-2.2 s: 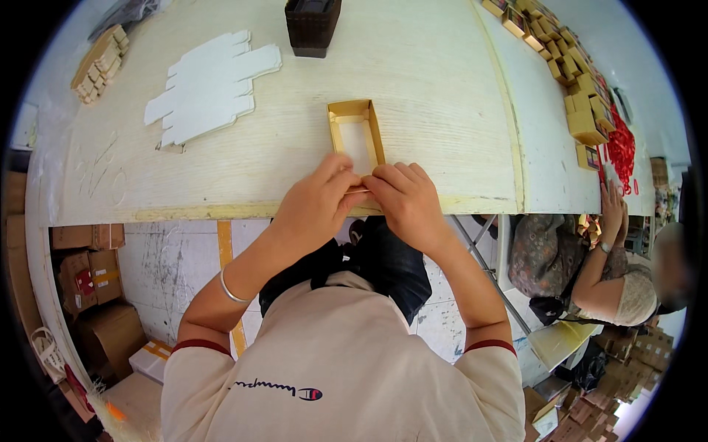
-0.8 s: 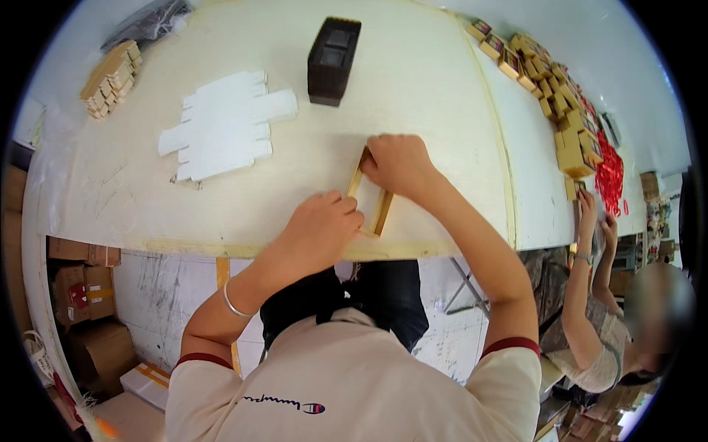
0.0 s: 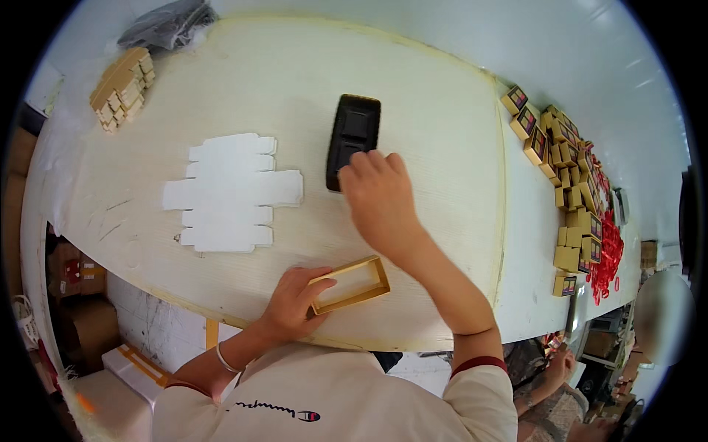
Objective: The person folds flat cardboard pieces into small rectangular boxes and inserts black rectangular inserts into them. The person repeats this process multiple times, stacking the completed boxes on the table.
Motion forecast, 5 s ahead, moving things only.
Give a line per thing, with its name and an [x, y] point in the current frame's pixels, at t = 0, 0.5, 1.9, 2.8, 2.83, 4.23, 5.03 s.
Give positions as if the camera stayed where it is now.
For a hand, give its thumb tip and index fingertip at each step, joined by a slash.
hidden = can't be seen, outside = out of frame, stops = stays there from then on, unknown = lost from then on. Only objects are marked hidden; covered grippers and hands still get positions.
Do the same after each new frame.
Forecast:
gold cardboard box: [348, 285] [346, 251] [366, 261] [350, 259] [350, 258] [471, 223] [471, 223]
black plastic insert tray: [354, 135] [397, 162] [366, 267] [349, 264] [349, 262] [475, 224] [475, 224]
left hand: [326, 308]/[331, 279] [326, 289]/[322, 246] [330, 288]/[355, 260] [336, 296]/[361, 265] [337, 296]/[360, 264] [198, 319]/[204, 299] [222, 245]/[218, 234]
right hand: [345, 190]/[349, 186] [444, 195]/[435, 199] [386, 300]/[394, 270] [350, 320]/[354, 290] [350, 318]/[353, 287] [249, 239]/[254, 214] [263, 237]/[255, 222]

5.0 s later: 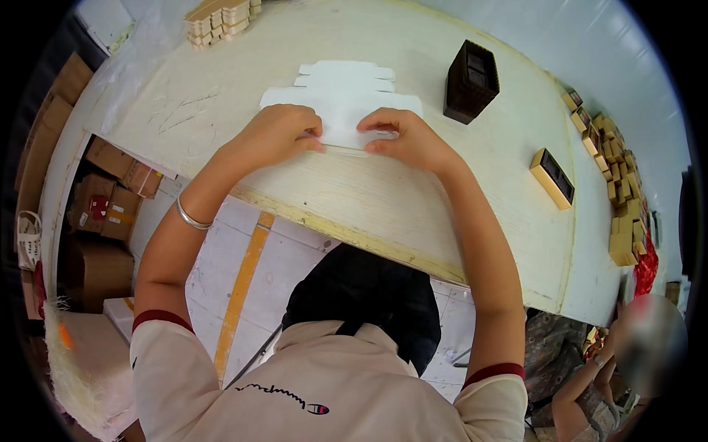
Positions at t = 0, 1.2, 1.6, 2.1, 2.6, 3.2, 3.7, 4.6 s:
white and gold foldable cardboard box: [342, 105] [440, 192] [446, 227] [445, 224] [455, 235] [448, 250] [444, 243] [465, 242]
left hand: [317, 148]/[315, 137] [377, 216]/[389, 211] [405, 249]/[421, 238] [414, 249]/[414, 247] [420, 236]/[426, 213] [436, 204]/[452, 209] [426, 226]/[427, 224] [431, 272]/[440, 248]
right hand: [367, 149]/[361, 132] [471, 240]/[479, 235] [454, 274]/[460, 259] [441, 273]/[446, 264] [424, 263]/[431, 225] [451, 283]/[459, 271] [432, 279]/[439, 265] [445, 281]/[458, 255]

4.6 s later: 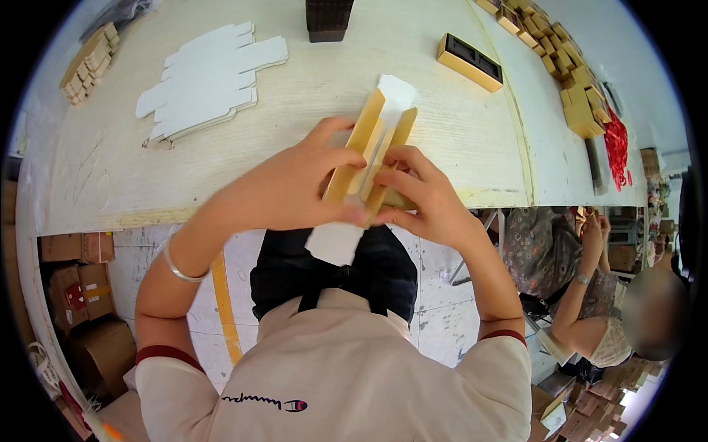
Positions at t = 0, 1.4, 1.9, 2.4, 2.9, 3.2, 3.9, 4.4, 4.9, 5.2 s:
white and gold foldable cardboard box: [368, 166] [362, 143] [377, 155] [359, 168] [351, 154] [349, 148] [347, 144] [352, 142] [358, 155] [354, 139]
left hand: [353, 214]/[354, 182] [363, 179]/[364, 158] [341, 204]/[342, 191] [337, 219]/[340, 193] [347, 222]/[342, 203] [355, 203]/[349, 199] [343, 183]/[345, 167] [340, 196]/[334, 193] [317, 182]/[340, 125] [327, 184]/[325, 118]
right hand: [375, 216]/[377, 182] [374, 198]/[376, 175] [389, 197]/[383, 178] [396, 215]/[382, 182] [365, 206]/[382, 199] [376, 212]/[367, 191] [361, 195]/[360, 176] [369, 198]/[362, 192] [409, 125]/[389, 98] [331, 6]/[335, 2]

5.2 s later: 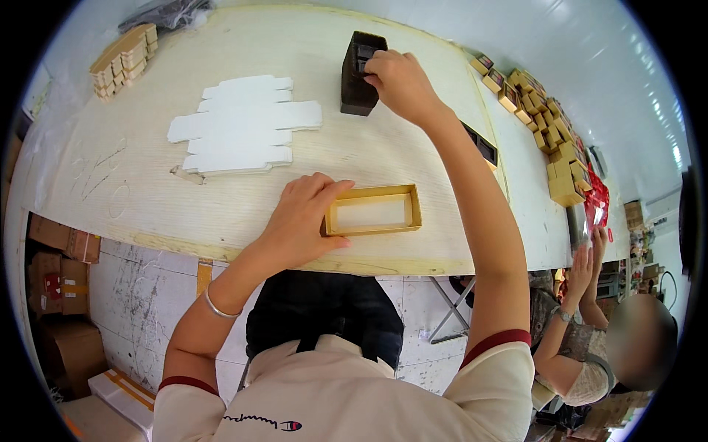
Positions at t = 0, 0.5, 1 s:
white and gold foldable cardboard box: [372, 210] [372, 209] [373, 233]
black plastic insert tray: [366, 54] [430, 106] [376, 223]
right hand: [368, 82]/[371, 78] [483, 119]/[473, 130] [425, 218]/[424, 228]

